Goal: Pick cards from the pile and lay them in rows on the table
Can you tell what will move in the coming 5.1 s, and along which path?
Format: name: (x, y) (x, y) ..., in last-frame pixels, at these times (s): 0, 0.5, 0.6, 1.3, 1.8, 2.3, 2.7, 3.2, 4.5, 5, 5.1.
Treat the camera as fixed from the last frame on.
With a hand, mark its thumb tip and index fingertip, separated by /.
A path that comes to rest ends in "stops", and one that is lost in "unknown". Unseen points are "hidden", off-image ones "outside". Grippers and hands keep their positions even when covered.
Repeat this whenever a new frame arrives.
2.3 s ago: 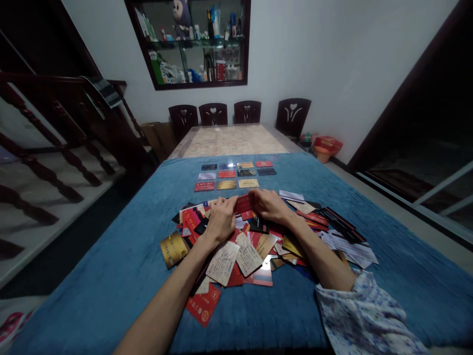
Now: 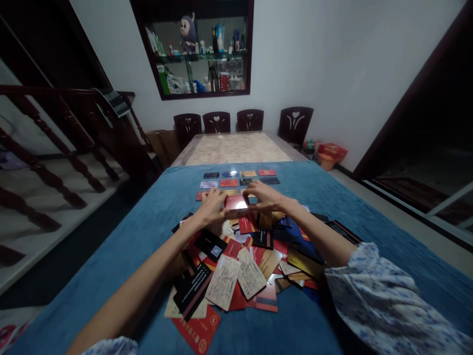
red card: (236, 202) (230, 186) stops
left hand: (226, 211)/(229, 201) (220, 194)/(225, 187) (221, 192)/(225, 185) (221, 189)/(224, 185) (220, 189)/(224, 186) (220, 190)/(223, 184) (219, 188)/(223, 184) (225, 198)/(229, 196) (274, 232)/(270, 231) stops
right hand: (248, 210)/(245, 201) (239, 194)/(239, 186) (238, 192)/(238, 185) (237, 188)/(237, 184) (238, 186)/(236, 184) (237, 186)/(237, 184) (239, 184)/(237, 180) (254, 197)/(248, 195) (276, 218)/(265, 216) (277, 224)/(267, 220) (277, 226)/(269, 222)

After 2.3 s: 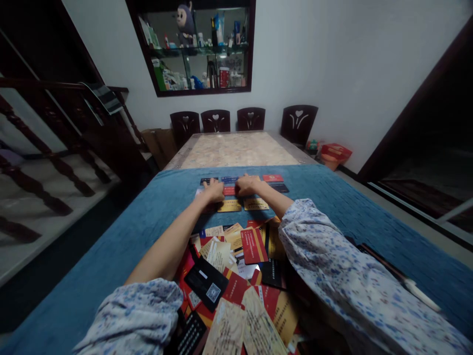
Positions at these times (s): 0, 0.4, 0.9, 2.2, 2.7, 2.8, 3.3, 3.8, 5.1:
gold card: (273, 242) (273, 242) (273, 242) (278, 247) (280, 248) (282, 248) (285, 244) (279, 237) (278, 230)
left hand: (219, 199)/(223, 191) (218, 198)/(222, 191) (225, 212)/(229, 207) (289, 262)/(283, 258) (289, 262)/(282, 259) (287, 261)/(282, 260) (277, 247)/(278, 262) (264, 239)/(272, 234) (261, 238)/(267, 218)
right hand: (239, 195)/(238, 191) (241, 193)/(239, 188) (260, 210)/(253, 206) (288, 239)/(274, 236) (291, 248)/(278, 242) (291, 251)/(280, 245) (296, 241)/(286, 240) (292, 241)/(283, 231) (291, 229)/(282, 226)

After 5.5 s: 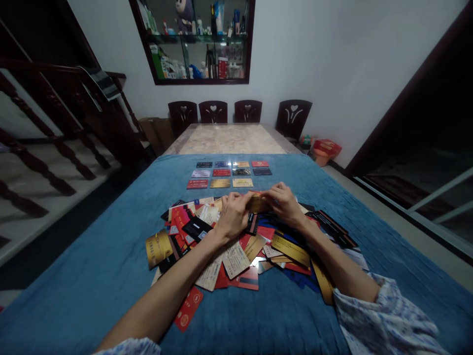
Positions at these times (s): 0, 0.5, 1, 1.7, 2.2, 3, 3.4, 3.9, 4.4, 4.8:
gold card: (258, 204) (257, 203) (254, 202) (253, 201) (246, 196) (222, 181) (219, 181) stops
left hand: (244, 211)/(255, 194) (246, 212)/(252, 195) (243, 212)/(249, 196) (242, 209)/(246, 199) (236, 205)/(240, 196) (211, 188)/(217, 181) (212, 188)/(216, 182) (211, 190)/(214, 186) (209, 189)/(213, 186) (210, 188)/(214, 181)
right hand: (263, 198)/(258, 199) (263, 196)/(259, 196) (265, 211)/(258, 194) (265, 208)/(256, 195) (257, 204)/(254, 197) (232, 189)/(230, 184) stops

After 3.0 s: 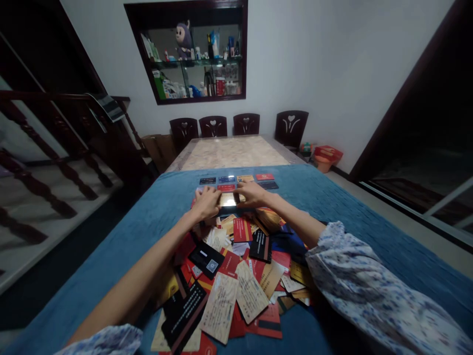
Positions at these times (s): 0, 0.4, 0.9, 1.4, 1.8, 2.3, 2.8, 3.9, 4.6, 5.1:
black card with QR code: (206, 259) (206, 259) (206, 259) (206, 259) (206, 259) (206, 259) (206, 259) (204, 263) (209, 256) (210, 241)
left hand: (217, 207)/(223, 198) (218, 206)/(222, 198) (217, 208)/(219, 203) (215, 207)/(218, 203) (216, 206)/(220, 198) (215, 208)/(220, 201) (210, 222)/(215, 215) (195, 266)/(208, 248) (199, 257)/(205, 250) (195, 241)/(203, 237)
right hand: (239, 207)/(237, 201) (236, 205)/(234, 200) (236, 206)/(233, 202) (237, 205)/(233, 203) (237, 205)/(234, 201) (237, 204)/(234, 197) (239, 218)/(234, 212) (210, 279)/(210, 251) (226, 258)/(222, 251) (227, 233)/(220, 235)

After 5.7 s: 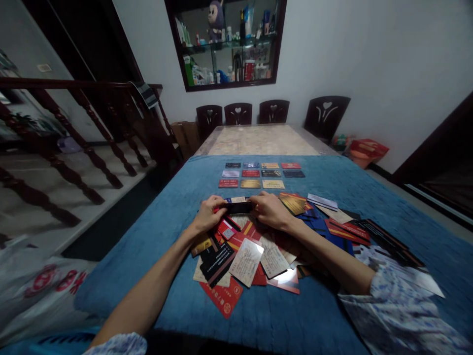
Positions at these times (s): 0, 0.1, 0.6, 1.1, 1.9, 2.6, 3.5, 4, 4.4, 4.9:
black card with QR code: (239, 208) (239, 208) (240, 202) (242, 207) (238, 208) (237, 205) (238, 205) (242, 204) (258, 199) (280, 186)
left hand: (225, 210)/(229, 206) (224, 210)/(229, 207) (227, 210)/(233, 208) (232, 206)/(234, 204) (225, 209)/(227, 206) (224, 209)/(229, 201) (227, 215)/(231, 198) (230, 215)/(235, 200) (246, 208)/(251, 196) (268, 195)/(271, 185)
right hand: (254, 211)/(249, 208) (254, 210)/(251, 211) (250, 198)/(246, 199) (242, 203)/(239, 202) (250, 205)/(244, 203) (252, 211)/(243, 198) (249, 214)/(246, 199) (255, 214)/(251, 199) (271, 209)/(266, 195) (290, 196)/(285, 184)

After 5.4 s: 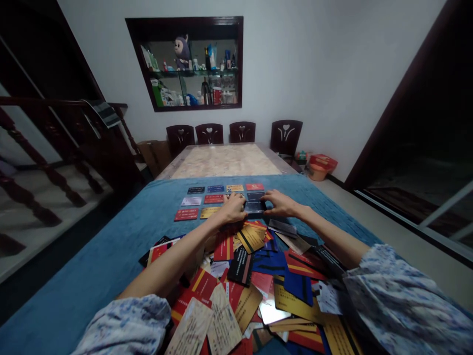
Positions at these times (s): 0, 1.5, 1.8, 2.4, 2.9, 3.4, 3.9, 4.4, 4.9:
black card with QR code: (255, 205) (258, 194) stops
left hand: (247, 214)/(247, 207) (250, 202)/(249, 198) (249, 202)/(250, 198) (250, 203)/(252, 198) (254, 206)/(257, 203) (264, 213)/(266, 210) (277, 228)/(277, 224) (277, 235)/(279, 233) (281, 238)/(280, 240)
right hand: (265, 213)/(260, 204) (268, 200)/(262, 197) (268, 200)/(262, 196) (267, 200)/(262, 193) (273, 202)/(268, 197) (286, 213)/(280, 208) (290, 227)/(287, 220) (289, 238)/(288, 233) (296, 241)/(292, 237)

